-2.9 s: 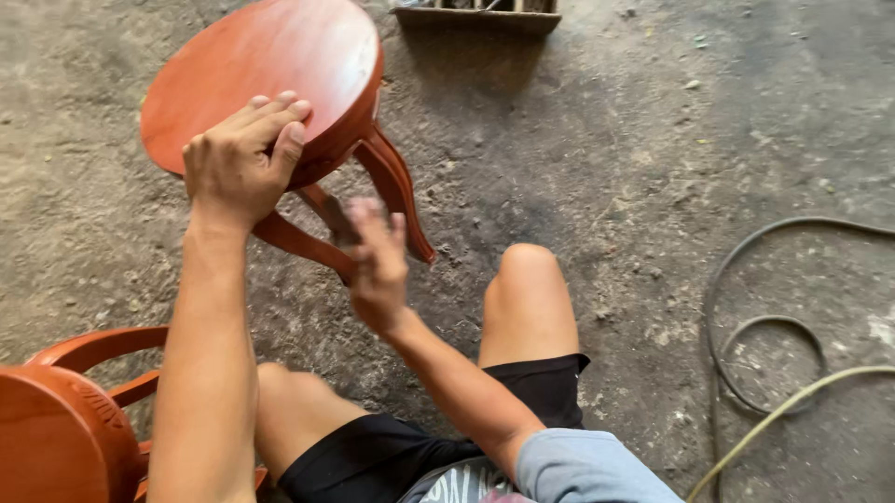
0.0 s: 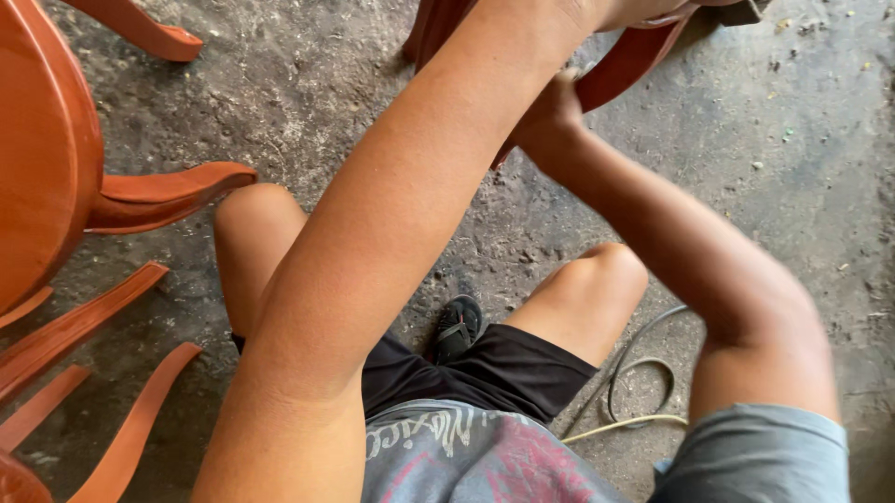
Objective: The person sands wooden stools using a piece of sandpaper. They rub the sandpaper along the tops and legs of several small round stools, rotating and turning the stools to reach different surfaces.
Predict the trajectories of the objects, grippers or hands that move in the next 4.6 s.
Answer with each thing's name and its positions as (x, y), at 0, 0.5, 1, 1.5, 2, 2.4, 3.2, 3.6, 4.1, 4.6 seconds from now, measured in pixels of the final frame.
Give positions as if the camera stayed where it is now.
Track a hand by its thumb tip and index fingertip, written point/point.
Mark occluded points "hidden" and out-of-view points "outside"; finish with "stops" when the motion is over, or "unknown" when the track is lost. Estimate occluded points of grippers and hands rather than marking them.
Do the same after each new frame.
round reddish wooden stool: hidden hidden (872, 128) (822, 119) (521, 48) (448, 70) (581, 127) (708, 135) outside (682, 431)
dark piece of sandpaper: hidden (470, 152) (456, 109) (557, 206) (645, 140) hidden hidden hidden hidden hidden
right hand: (505, 129)/(521, 92) (486, 150)/(473, 130) (460, 126)/(464, 88) (569, 212)/(555, 192) (651, 151)/(649, 127) (620, 287)/(622, 268) (577, 161)/(563, 128) (615, 133)/(584, 104) (639, 164)/(609, 125) (704, 205)/(696, 141)

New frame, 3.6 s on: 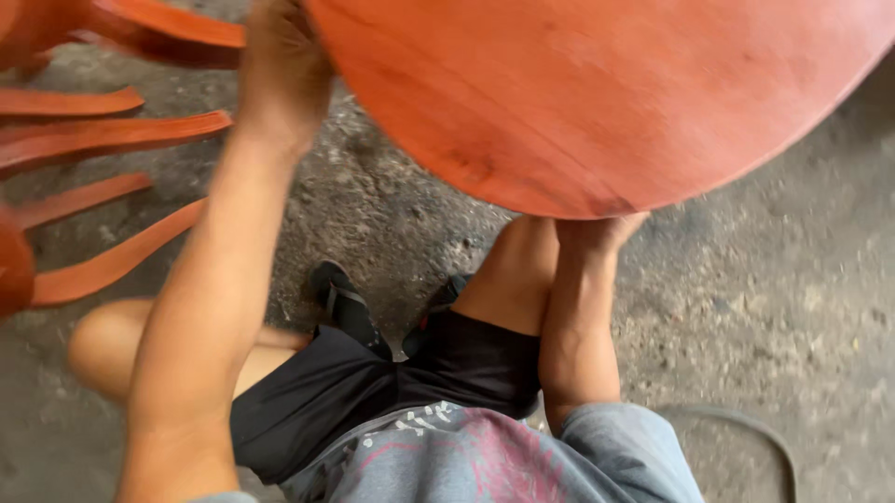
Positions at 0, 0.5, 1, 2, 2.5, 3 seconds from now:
round reddish wooden stool: (594, 77) hidden outside outside stops
round reddish wooden stool: (49, 21) (49, 21) (49, 21) outside outside outside
dark piece of sandpaper: hidden hidden hidden (481, 206) outside outside
left hand: (370, 17)/outside (336, 75)/outside (530, 81)/outside (99, 91)/(144, 37) (97, 35)/(114, 3) (124, 65)/outside
right hand: (654, 155)/(640, 106) (641, 196)/(631, 128) (661, 275)/(710, 177) (475, 192)/(495, 186) outside outside

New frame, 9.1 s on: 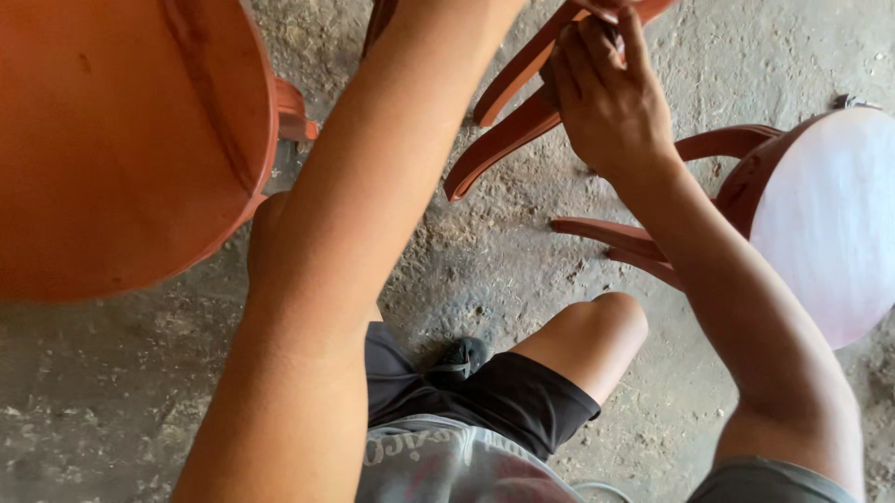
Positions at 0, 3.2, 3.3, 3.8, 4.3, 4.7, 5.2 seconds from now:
round reddish wooden stool: hidden hidden hidden outside outside outside (551, 64)
dark piece of sandpaper: (552, 84) (697, 111) (702, 119) (516, 149) (626, 94) outside (621, 209)
right hand: (559, 73)/(568, 43) (679, 89)/(679, 84) (679, 128)/(694, 114) (528, 142)/(532, 109) (642, 117)/(625, 106) outside (584, 204)/(632, 177)

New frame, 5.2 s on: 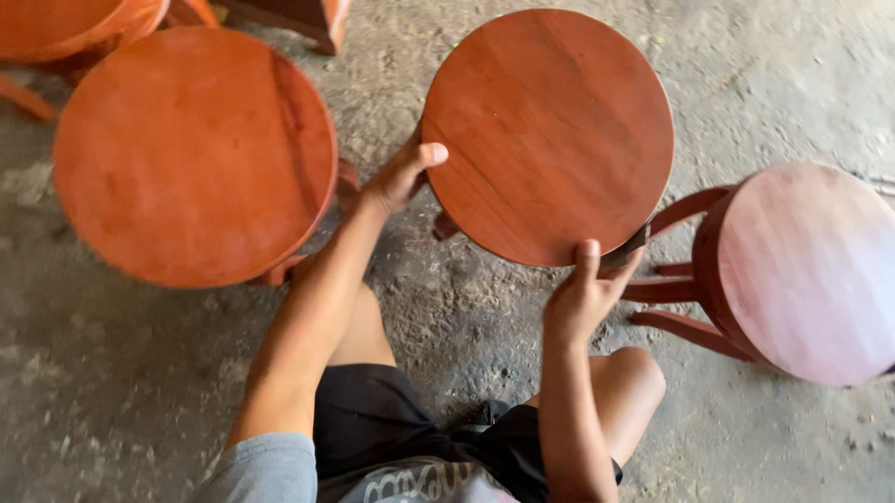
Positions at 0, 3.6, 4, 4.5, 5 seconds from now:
round reddish wooden stool: (548, 137) (551, 134) (518, 156) (471, 160) (471, 160)
dark piece of sandpaper: (625, 250) (538, 310) stops
left hand: (439, 153)/(451, 108) (552, 169)/(558, 124) (510, 214)/(563, 195) (389, 191)/(377, 180) (449, 232)/(454, 213)
right hand: (589, 245)/(633, 224) (541, 312)/(530, 298) stops

